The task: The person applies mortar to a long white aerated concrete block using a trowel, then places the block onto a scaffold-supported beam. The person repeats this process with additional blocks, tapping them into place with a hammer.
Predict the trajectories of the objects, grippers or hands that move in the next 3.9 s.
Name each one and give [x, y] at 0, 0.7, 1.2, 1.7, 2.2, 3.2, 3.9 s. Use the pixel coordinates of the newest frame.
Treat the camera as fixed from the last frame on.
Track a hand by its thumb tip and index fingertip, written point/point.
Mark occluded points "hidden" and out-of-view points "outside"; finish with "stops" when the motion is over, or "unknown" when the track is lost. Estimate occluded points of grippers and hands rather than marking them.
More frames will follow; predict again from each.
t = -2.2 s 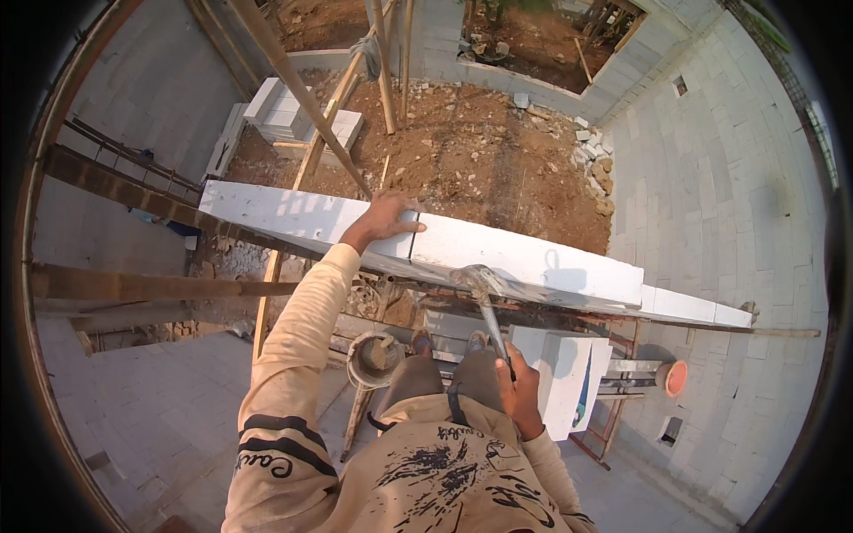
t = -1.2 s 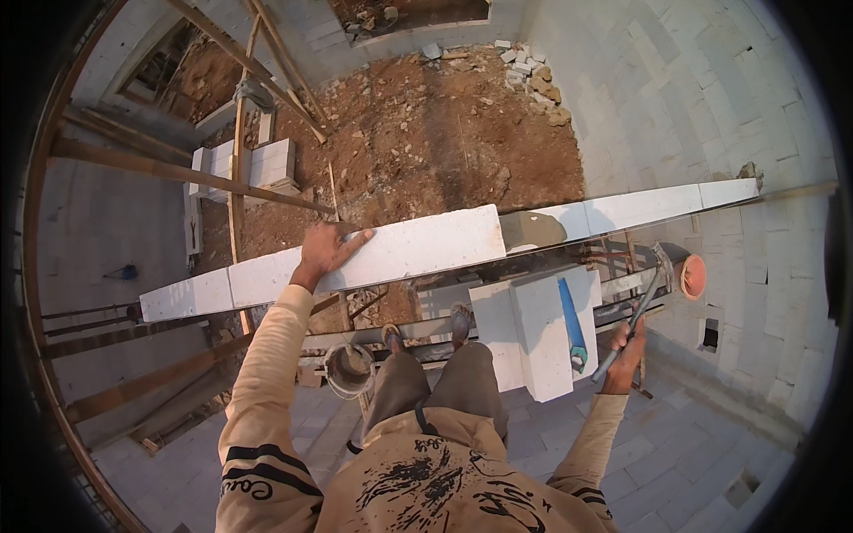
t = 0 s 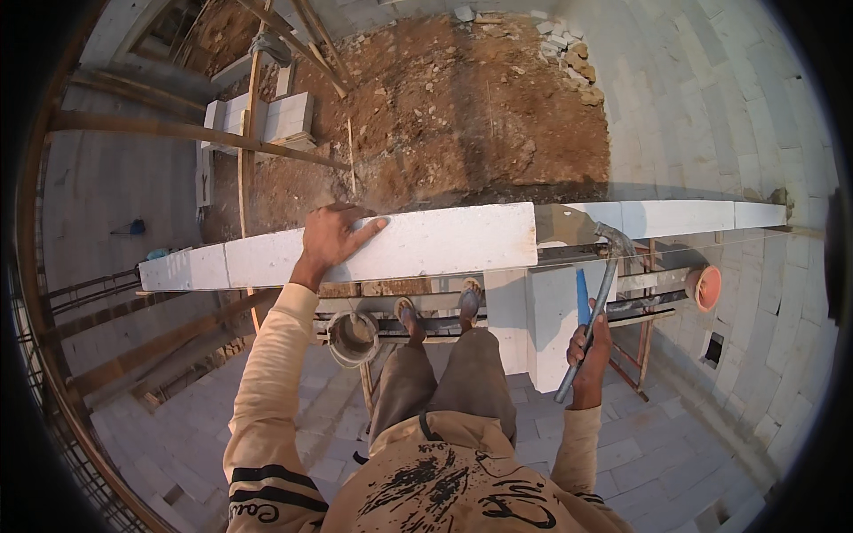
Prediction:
metal claw hammer: [601, 296] [584, 341] [487, 285] [513, 283] [506, 277] [292, 233] [307, 235]
left hand: [380, 224]/[360, 221] [383, 226]/[366, 215] [383, 225]/[366, 213] [384, 225]/[363, 213] [388, 215]/[372, 198] [377, 409]/[384, 407] [376, 352]/[387, 348]
right hand: [597, 315]/[585, 301] [578, 402]/[592, 374] [524, 338]/[522, 304] [543, 340]/[544, 306] [528, 339]/[544, 311] [335, 239]/[323, 221] [485, 365]/[486, 356]

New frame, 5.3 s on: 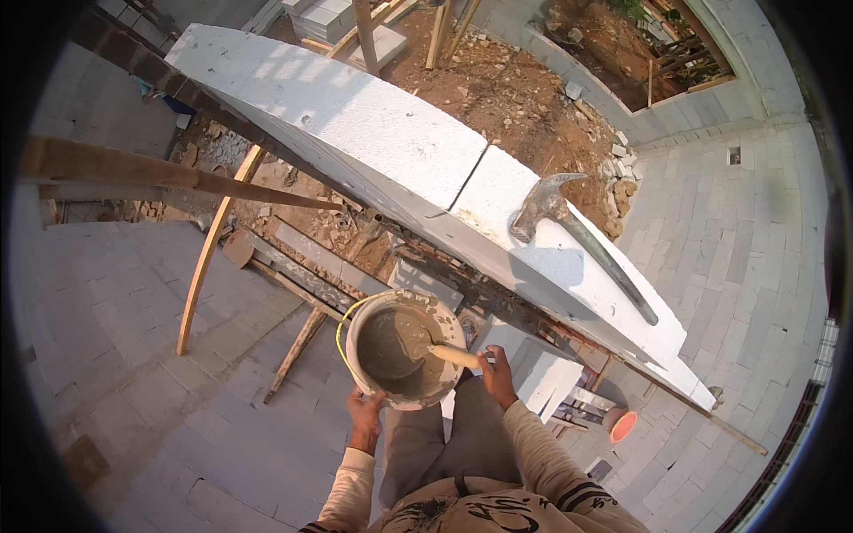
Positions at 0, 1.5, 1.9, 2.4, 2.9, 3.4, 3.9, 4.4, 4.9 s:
mortar bucket with yellow handle: [404, 348] [537, 400] [521, 395] [535, 398] [567, 411] [563, 422] [570, 421] [610, 423] [607, 421]
trowel with wooden handle: [435, 349] [512, 406] [496, 410] [525, 421] [608, 413] [658, 359] [654, 377] [563, 436] [589, 423]
left hand: [383, 394]/[378, 382] [506, 418]/[511, 394] [476, 420]/[479, 406] [491, 423]/[495, 407] [531, 440]/[534, 429] [534, 453]/[533, 444] [540, 455]/[539, 440] [583, 450]/[586, 429] [580, 447]/[579, 434]
right hand: [475, 357]/[485, 348] [536, 440]/[535, 427] [518, 457]/[520, 432] [547, 465]/[548, 444] [622, 444]/[616, 434] [661, 385]/[663, 373] [651, 408]/[658, 394] [590, 456]/[588, 441] [610, 451]/[607, 439]

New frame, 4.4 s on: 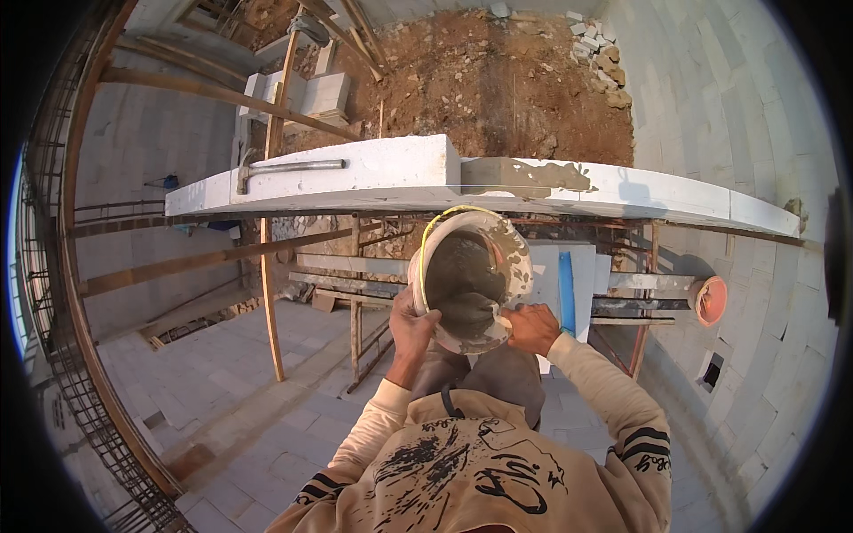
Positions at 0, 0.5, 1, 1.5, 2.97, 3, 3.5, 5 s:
mortar bucket with yellow handle: [471, 278] [481, 280] [483, 272] [474, 283] [424, 291] [425, 288] [441, 281] [398, 286]
trowel with wooden handle: [482, 317] [510, 294] [588, 235] [642, 188] [643, 203] [651, 200] [506, 265] [456, 192]
left hand: [437, 316]/[429, 291] [449, 317]/[444, 301] [449, 309]/[445, 296] [441, 315]/[438, 304] [396, 315]/[393, 306] [396, 314]/[393, 304] [409, 308]/[407, 298] [377, 317]/[372, 308]
right hand: [514, 334]/[508, 315] [543, 324]/[541, 309] [627, 268]/[622, 247] [670, 220]/[665, 201] [643, 249]/[652, 231] [653, 249]/[663, 232] [539, 303]/[534, 280] [425, 231]/[450, 219]

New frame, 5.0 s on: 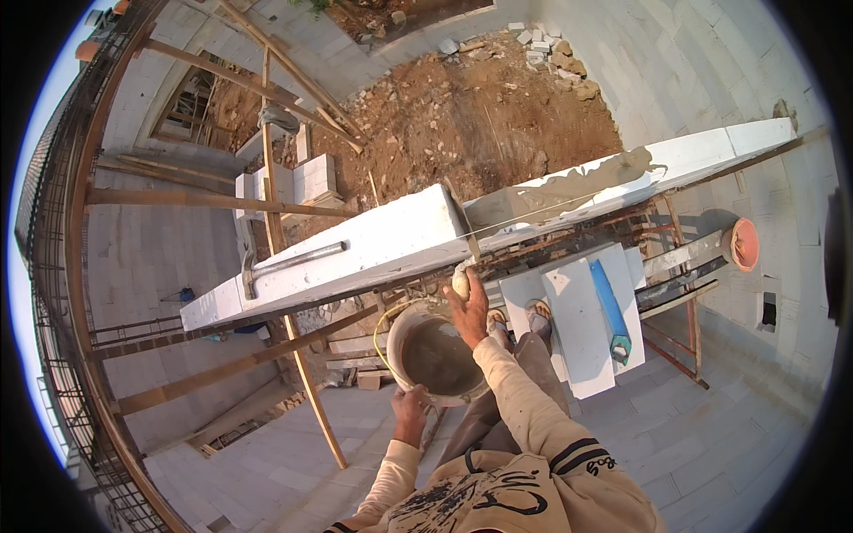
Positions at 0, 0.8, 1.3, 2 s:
mortar bucket with yellow handle: [437, 353] [441, 350] [430, 351] [447, 335]
trowel with wooden handle: [468, 240] [499, 258] [475, 349] [472, 346]
left hand: [425, 390]/[417, 382] [420, 388]/[414, 379] [415, 388]/[409, 380] [418, 366]/[412, 353]
right hand: [449, 290]/[470, 270] [498, 310]/[492, 284] [449, 391]/[469, 368] [495, 390]/[496, 365]

